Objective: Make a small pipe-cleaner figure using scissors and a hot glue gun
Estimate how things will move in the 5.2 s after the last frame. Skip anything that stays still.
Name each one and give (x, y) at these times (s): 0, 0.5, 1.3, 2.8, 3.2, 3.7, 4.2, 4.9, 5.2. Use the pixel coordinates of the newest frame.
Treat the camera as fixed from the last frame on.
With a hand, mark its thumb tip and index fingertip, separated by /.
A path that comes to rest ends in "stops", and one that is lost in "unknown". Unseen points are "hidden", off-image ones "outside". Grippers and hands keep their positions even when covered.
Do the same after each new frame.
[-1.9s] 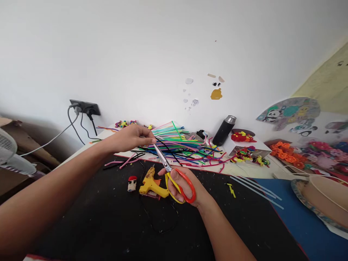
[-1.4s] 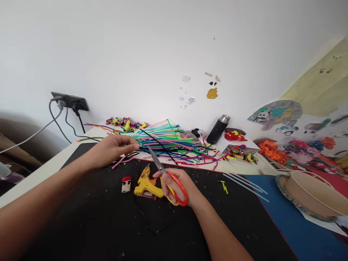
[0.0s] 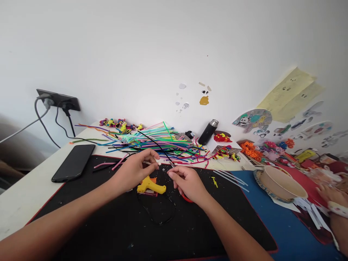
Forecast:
pink lighter: (150, 193) (150, 193) (150, 193) (146, 193) (159, 192) (155, 169) (163, 169) (174, 163) (171, 159)
short white pipe-cleaner piece: (159, 162) (161, 170) (162, 169) (161, 166) (158, 163) (154, 154) (158, 154) (170, 149) (168, 151)
left hand: (159, 164)/(158, 161) (160, 171)/(160, 169) (162, 170)/(162, 172) (158, 168)/(155, 173) (158, 164)/(154, 170) (156, 157)/(151, 162) (159, 156)/(155, 161) (170, 151)/(165, 157) (170, 153)/(164, 160)
right hand: (169, 172)/(167, 176) (162, 170)/(161, 173) (163, 169)/(163, 175) (146, 200)/(150, 192) (153, 201)/(160, 200) (149, 173)/(151, 176) (163, 157)/(152, 173) (176, 156)/(169, 166) (169, 158)/(166, 164)

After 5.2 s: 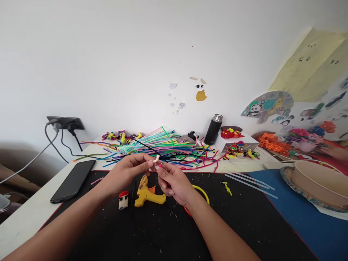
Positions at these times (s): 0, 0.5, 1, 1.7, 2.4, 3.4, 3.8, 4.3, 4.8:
short white pipe-cleaner piece: (156, 159) (158, 163) (158, 161) (159, 163) (160, 167) (159, 169) (159, 167) stops
left hand: (156, 161)/(153, 170) (158, 164)/(155, 172) (152, 164)/(152, 167) (152, 165)/(153, 168) (154, 169)/(155, 170) (154, 170)/(155, 172) (154, 168)/(154, 173) (153, 168)/(151, 174) (154, 170)/(151, 177)
right hand: (157, 167)/(159, 174) (158, 166)/(159, 183) (156, 167)/(164, 183) (153, 169)/(165, 184) (152, 172)/(163, 185) (152, 173)/(163, 183) (153, 172)/(164, 182) (154, 170)/(164, 183) (156, 171)/(166, 182)

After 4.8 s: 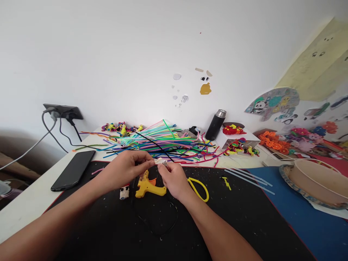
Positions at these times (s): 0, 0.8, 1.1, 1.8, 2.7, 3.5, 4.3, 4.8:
left hand: (156, 162)/(152, 169) (158, 169)/(152, 176) (158, 171)/(153, 178) (160, 169)/(154, 173) (151, 159)/(149, 163) (153, 161)/(151, 166) (152, 160)/(151, 164) (151, 159)/(150, 162)
right hand: (157, 164)/(167, 175) (158, 167)/(167, 176) (156, 168)/(163, 177) (153, 169)/(163, 179) (154, 163)/(164, 176) (160, 158)/(160, 167) (162, 156)/(160, 168) unknown

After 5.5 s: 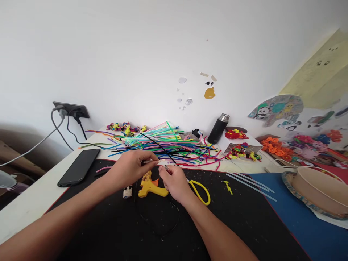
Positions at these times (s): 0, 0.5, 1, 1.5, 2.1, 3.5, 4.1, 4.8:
pink lighter: (167, 168) (167, 168) (167, 167) (166, 169) (168, 167) (169, 164) (172, 163) (172, 162)
right hand: (158, 167)/(167, 178) (159, 167)/(167, 178) (159, 167)/(167, 178) (157, 170)/(166, 179) (158, 165)/(168, 178) (161, 160)/(165, 170) (163, 160)/(162, 167) (164, 159)/(168, 165)

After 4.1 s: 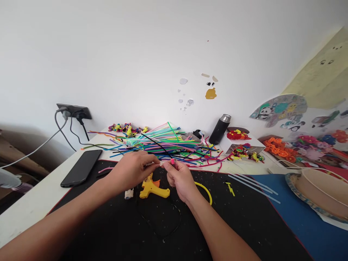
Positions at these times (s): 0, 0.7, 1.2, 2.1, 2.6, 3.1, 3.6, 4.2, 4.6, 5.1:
left hand: (158, 163)/(158, 166) (158, 164)/(159, 166) (159, 166)/(155, 171) (162, 169)/(155, 176) (163, 167)/(156, 175) (165, 170)/(155, 179) (163, 169)/(153, 178) (157, 163)/(150, 171) (158, 164)/(151, 171) (159, 166)/(154, 172)

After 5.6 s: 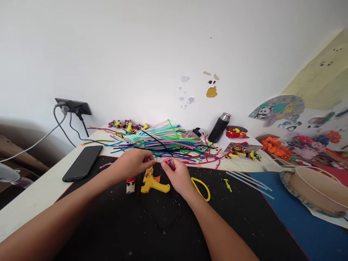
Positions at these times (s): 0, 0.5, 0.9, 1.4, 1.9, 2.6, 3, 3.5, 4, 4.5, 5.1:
scissors with red and yellow handles: (195, 185) (195, 185) (195, 185) (195, 185) (190, 184) (199, 187) (177, 184) (172, 196) (175, 197) (170, 199) (168, 198)
pink lighter: (170, 165) (167, 166) (168, 169) (170, 172) (172, 176) stops
short white pipe-cleaner piece: (157, 161) (150, 157) (149, 156) hidden hidden hidden hidden hidden (159, 151) (159, 160) hidden
left hand: (156, 161)/(150, 167) (148, 155)/(144, 161) (147, 153)/(143, 159) (145, 153)/(142, 158) (147, 156)/(142, 161) (154, 160)/(148, 165) (163, 161)/(161, 166) (164, 164)/(161, 169) (154, 153)/(151, 156) (153, 162)/(152, 165) (155, 172)/(151, 177)
right hand: (162, 162)/(165, 168) (162, 167)/(163, 167) (150, 192)/(156, 176) (152, 192)/(154, 182) (187, 187)/(188, 179) (193, 187)/(195, 188) (177, 188)/(173, 183) (168, 189)/(157, 187) (175, 197)/(159, 188) (157, 193)/(155, 192) (155, 192)/(155, 194)

